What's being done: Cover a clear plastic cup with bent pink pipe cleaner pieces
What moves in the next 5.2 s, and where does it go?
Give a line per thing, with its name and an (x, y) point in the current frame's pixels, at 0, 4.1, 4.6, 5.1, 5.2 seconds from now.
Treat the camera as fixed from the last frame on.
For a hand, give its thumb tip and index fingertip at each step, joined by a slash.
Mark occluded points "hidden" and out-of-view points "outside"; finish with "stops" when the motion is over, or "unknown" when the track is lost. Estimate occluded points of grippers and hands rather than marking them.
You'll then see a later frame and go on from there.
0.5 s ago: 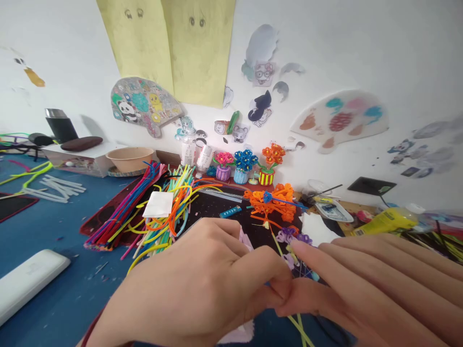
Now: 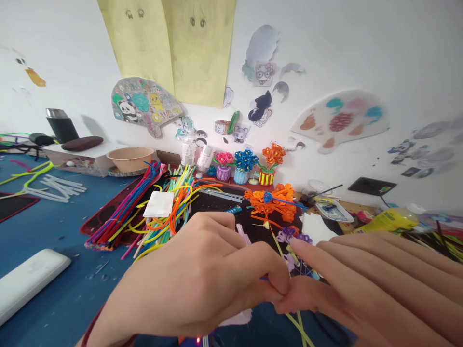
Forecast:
clear plastic cup with pink pipe cleaners: (230, 281) (241, 282) (224, 269) (230, 240) (235, 230)
left hand: (276, 284)/(275, 294) (281, 303)/(313, 296) (234, 216)/(255, 214) (234, 189)/(239, 196) (234, 186)/(239, 198)

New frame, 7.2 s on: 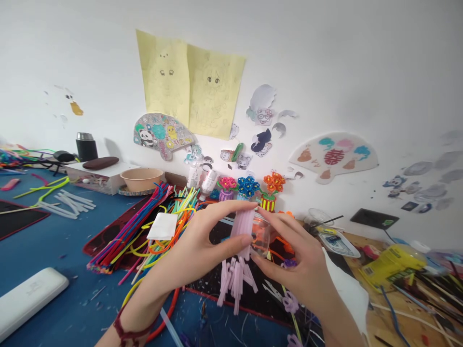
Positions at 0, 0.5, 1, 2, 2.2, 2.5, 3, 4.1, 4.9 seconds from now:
clear plastic cup with pink pipe cleaners: (251, 234) (252, 239) (252, 243) (244, 273) (235, 289) (231, 300) (228, 324) (235, 329) (236, 333)
left hand: (250, 238)/(255, 207) (252, 256)/(256, 210) (254, 265)/(258, 213) (239, 302)/(247, 249) (234, 294)/(240, 270) (234, 311)/(234, 285) (236, 332)/(243, 296) outside/(250, 300) outside/(252, 296)
right hand: (258, 253)/(259, 210) (261, 255)/(261, 215) (259, 263)/(258, 217) (246, 288)/(253, 252) (240, 302)/(246, 275) (231, 325)/(236, 291) (233, 336)/(240, 326) (237, 337)/(240, 322) (235, 346)/(237, 309)

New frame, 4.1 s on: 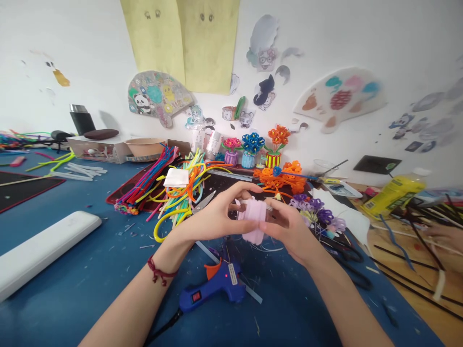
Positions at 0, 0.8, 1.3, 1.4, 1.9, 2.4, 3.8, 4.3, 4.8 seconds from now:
left hand: (257, 226)/(265, 196) (259, 228)/(266, 193) (259, 231)/(266, 196) (260, 228)/(265, 195) (259, 214)/(259, 191) (258, 210)/(252, 190) (257, 208)/(254, 189) (256, 209)/(256, 191) (258, 213)/(258, 192)
right hand: (256, 226)/(257, 219) (255, 229)/(253, 212) (256, 239)/(254, 223) (255, 240)/(254, 223) (253, 238)/(254, 221) (250, 231)/(245, 221) (255, 223)/(250, 221) (253, 229)/(252, 220) (256, 220)/(253, 221)

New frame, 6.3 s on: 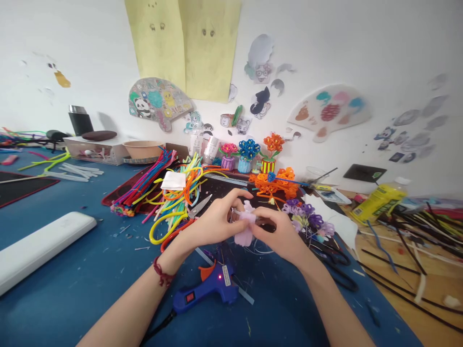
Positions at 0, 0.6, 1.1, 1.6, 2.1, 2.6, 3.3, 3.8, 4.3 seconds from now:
clear plastic cup with pink pipe cleaners: (245, 226) (248, 226) (247, 225) (248, 225) (245, 223) (244, 224) (243, 217) (248, 217) (254, 221)
left hand: (247, 223)/(254, 201) (244, 233)/(254, 199) (243, 229)/(251, 197) (244, 238)/(255, 199) (248, 235)/(251, 194) (245, 215)/(248, 193) (237, 205)/(239, 185) (248, 211)/(256, 194) (248, 203)/(262, 202)
right hand: (251, 227)/(250, 230) (251, 237)/(243, 225) (249, 241)/(243, 223) (249, 242)/(243, 220) (243, 244)/(240, 216) (245, 238)/(239, 213) (242, 229)/(244, 199) (257, 220)/(250, 199) (251, 228)/(260, 209)

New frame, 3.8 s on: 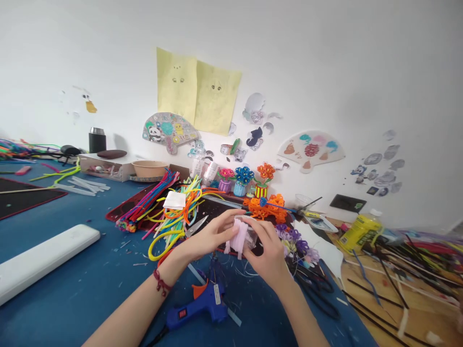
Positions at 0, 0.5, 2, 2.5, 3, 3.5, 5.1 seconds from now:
clear plastic cup with pink pipe cleaners: (241, 236) (246, 239) (249, 232) (247, 237) (245, 239) (243, 237) (258, 222)
left hand: (241, 230)/(249, 216) (242, 223)/(253, 224) (243, 231)/(251, 217) (242, 226)/(247, 238) (239, 223)/(228, 244) (246, 245)/(246, 229) (225, 217)/(229, 214)
right hand: (249, 240)/(243, 221) (243, 246)/(250, 229) (249, 242)/(249, 222) (249, 236)/(248, 224) (249, 233)/(246, 225) (251, 238)/(253, 217) (252, 232)/(260, 214)

